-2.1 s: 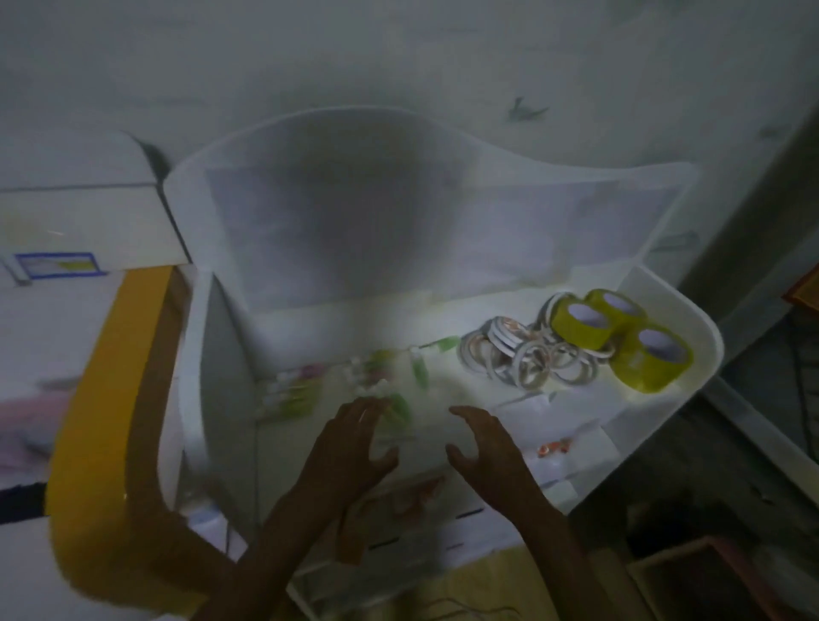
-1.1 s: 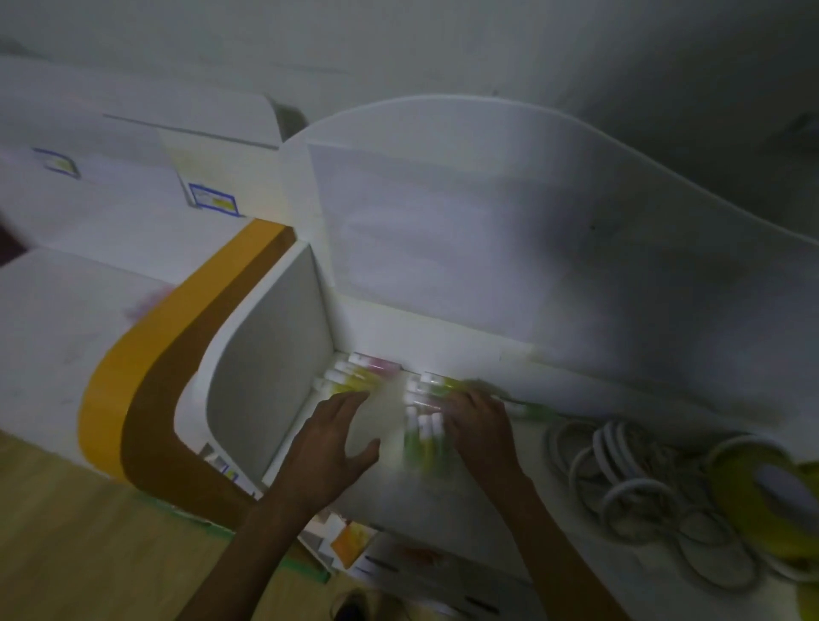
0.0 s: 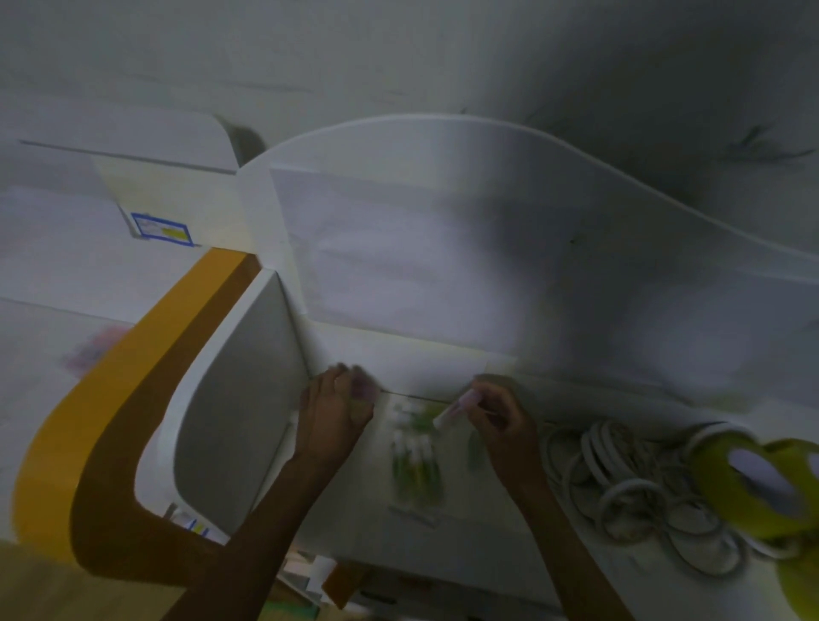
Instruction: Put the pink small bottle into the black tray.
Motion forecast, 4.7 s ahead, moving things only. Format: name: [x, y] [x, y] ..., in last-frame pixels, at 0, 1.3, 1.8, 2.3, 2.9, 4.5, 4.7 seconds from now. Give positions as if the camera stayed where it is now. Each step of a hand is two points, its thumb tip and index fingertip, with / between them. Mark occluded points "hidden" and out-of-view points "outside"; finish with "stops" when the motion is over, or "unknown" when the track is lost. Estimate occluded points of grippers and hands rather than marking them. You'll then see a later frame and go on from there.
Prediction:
pink small bottle with white cap: [457, 408] [454, 413] [451, 430] [305, 515] outside hidden hidden
pink small bottle with white cap: [362, 384] [369, 388] [361, 408] [205, 500] outside hidden hidden
left hand: [371, 405]/[352, 384] [381, 399]/[375, 372] [370, 412]/[365, 421] [189, 558]/[163, 507] outside unknown
right hand: [469, 404]/[470, 395] [468, 408]/[471, 401] [463, 425]/[463, 418] [313, 486]/[304, 485] outside unknown

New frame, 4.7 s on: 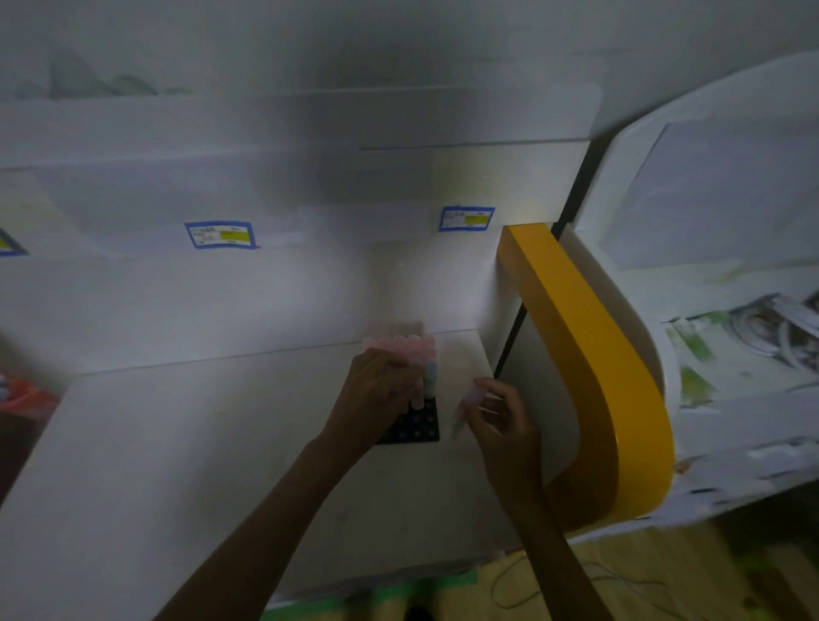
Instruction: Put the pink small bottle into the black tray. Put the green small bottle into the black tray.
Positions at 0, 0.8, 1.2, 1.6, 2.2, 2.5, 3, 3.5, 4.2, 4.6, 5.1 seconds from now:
pink small bottle with white cap: hidden [464, 403] [435, 388] [430, 392] [426, 401] [426, 401] hidden hidden hidden hidden hidden

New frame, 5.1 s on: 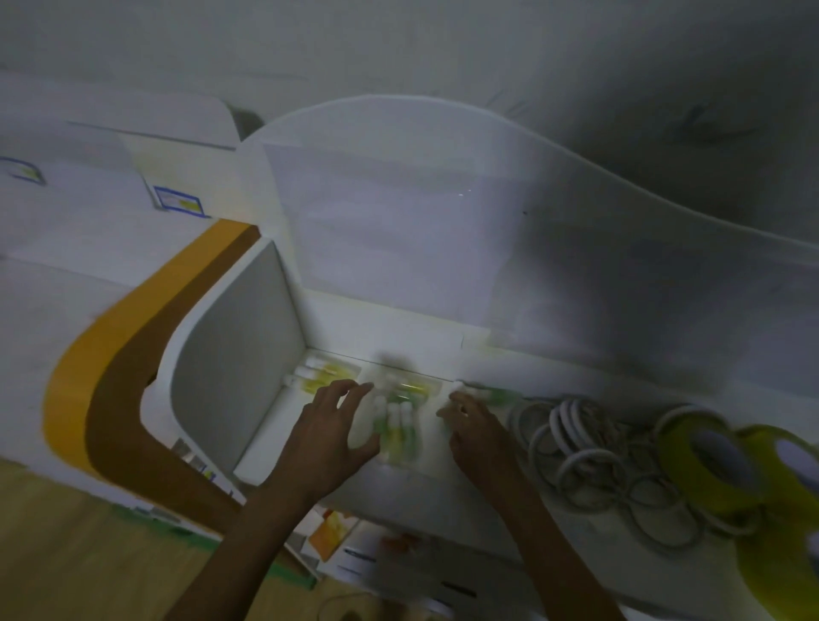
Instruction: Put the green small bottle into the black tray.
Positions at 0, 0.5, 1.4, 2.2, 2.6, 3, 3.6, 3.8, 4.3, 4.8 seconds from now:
green small bottle with white cap: hidden hidden [468, 411] [482, 415] [486, 407] [473, 414] [263, 439] [76, 498] outside [27, 386]
green small bottle with white cap: [408, 429] [408, 429] [408, 429] [439, 414] [430, 385] [385, 391] [139, 457] outside outside outside
left hand: [382, 438]/[369, 387] [390, 433]/[382, 384] [426, 461]/[408, 406] [423, 436]/[427, 416] [419, 400]/[419, 394] [378, 394]/[378, 373] [134, 467]/[145, 432] outside outside outside
right hand: [462, 439]/[441, 424] [441, 437]/[429, 424] [466, 414]/[467, 404] [479, 424]/[483, 407] [484, 415]/[484, 403] [471, 414]/[470, 409] [262, 448]/[256, 410] [67, 517]/[58, 472] outside [13, 396]/[28, 370]

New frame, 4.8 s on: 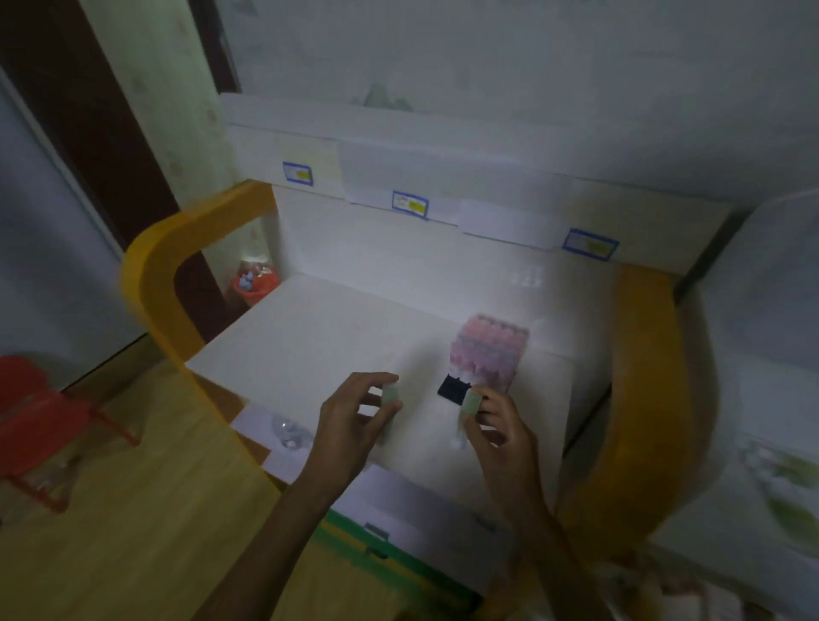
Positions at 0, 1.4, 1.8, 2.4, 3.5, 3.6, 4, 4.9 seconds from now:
green small bottle with white cap: [467, 415] [483, 385] [473, 377] [455, 359] [461, 371] stops
green small bottle with white cap: [389, 399] [448, 362] stops
left hand: [397, 405]/[395, 381] [447, 368]/[452, 348] [446, 372]/[451, 353] [417, 380]/[429, 339] [410, 384]/[426, 346] [410, 390]/[427, 350] [452, 471]/[477, 432] outside
right hand: [462, 423]/[472, 399] [477, 388]/[492, 371] [474, 378]/[483, 365] [449, 358]/[456, 347] [451, 381]/[470, 363] [449, 386]/[472, 366] [480, 471]/[512, 441] outside

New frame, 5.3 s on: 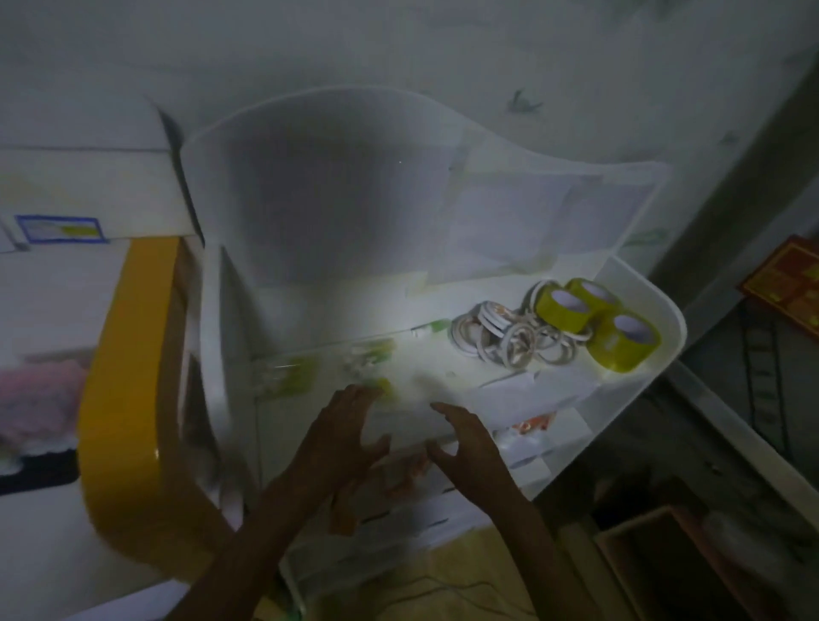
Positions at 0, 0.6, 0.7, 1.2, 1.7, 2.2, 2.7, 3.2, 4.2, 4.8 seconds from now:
green small bottle with white cap: hidden [366, 386] [366, 386] [366, 386] [354, 380] [340, 364] [330, 371] [324, 369] [314, 425] outside
green small bottle with white cap: hidden [369, 355] [369, 355] [369, 355] [369, 355] [369, 355] [370, 353] [378, 337] [400, 352] outside
left hand: [390, 435]/[380, 389] [395, 398]/[366, 365] [395, 404]/[365, 371] [386, 410]/[373, 386] [356, 399]/[352, 373] [336, 355]/[328, 345] [334, 351]/[330, 336] [330, 359]/[322, 335] [328, 423]/[307, 399] outside
right hand: [425, 440]/[430, 404] [428, 381]/[419, 354] [427, 380]/[417, 353] [421, 371]/[410, 348] [410, 371]/[398, 351] [392, 352]/[386, 342] [382, 367]/[379, 352] [383, 343]/[384, 331] [397, 351]/[392, 335] outside

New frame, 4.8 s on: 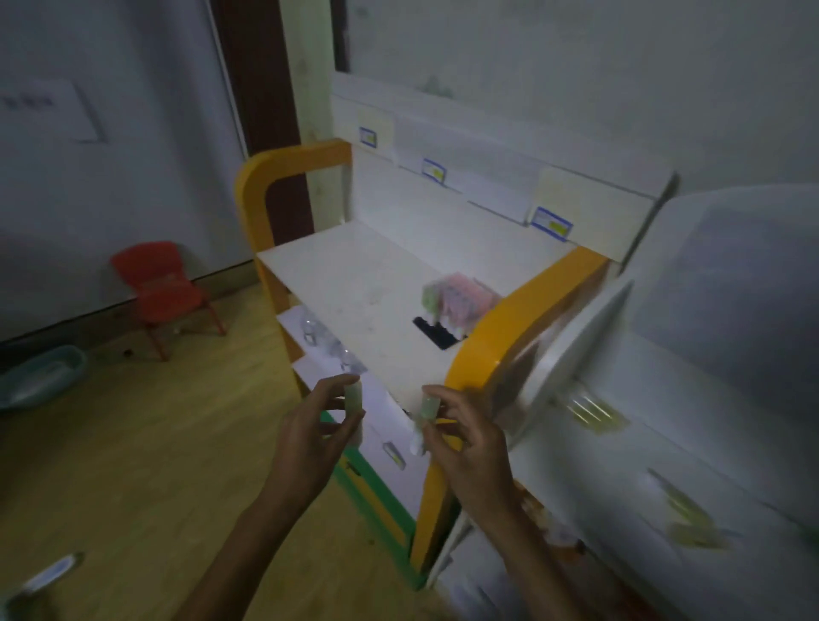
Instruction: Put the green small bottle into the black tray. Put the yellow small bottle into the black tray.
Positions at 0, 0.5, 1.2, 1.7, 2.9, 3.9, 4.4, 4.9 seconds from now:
green small bottle with white cap: [353, 407] [305, 331] [428, 293] [446, 314] [446, 324] [446, 324] [446, 324] hidden
green small bottle with white cap: [425, 420] [365, 340] [442, 312] [450, 316] [449, 317] [445, 321] [445, 321] hidden
left hand: [354, 410]/[352, 377] [300, 328]/[300, 303] [424, 282]/[430, 269] [437, 299]/[439, 295] [415, 301]/[435, 277] [395, 304]/[420, 276] [396, 348]/[431, 330] [403, 509]/[455, 488]
right hand: [418, 418]/[416, 391] [366, 344]/[367, 317] [442, 313]/[454, 300] [451, 320]/[463, 302] [448, 323]/[455, 310] [430, 314]/[450, 307] [405, 347]/[433, 334] [420, 573]/[472, 574]

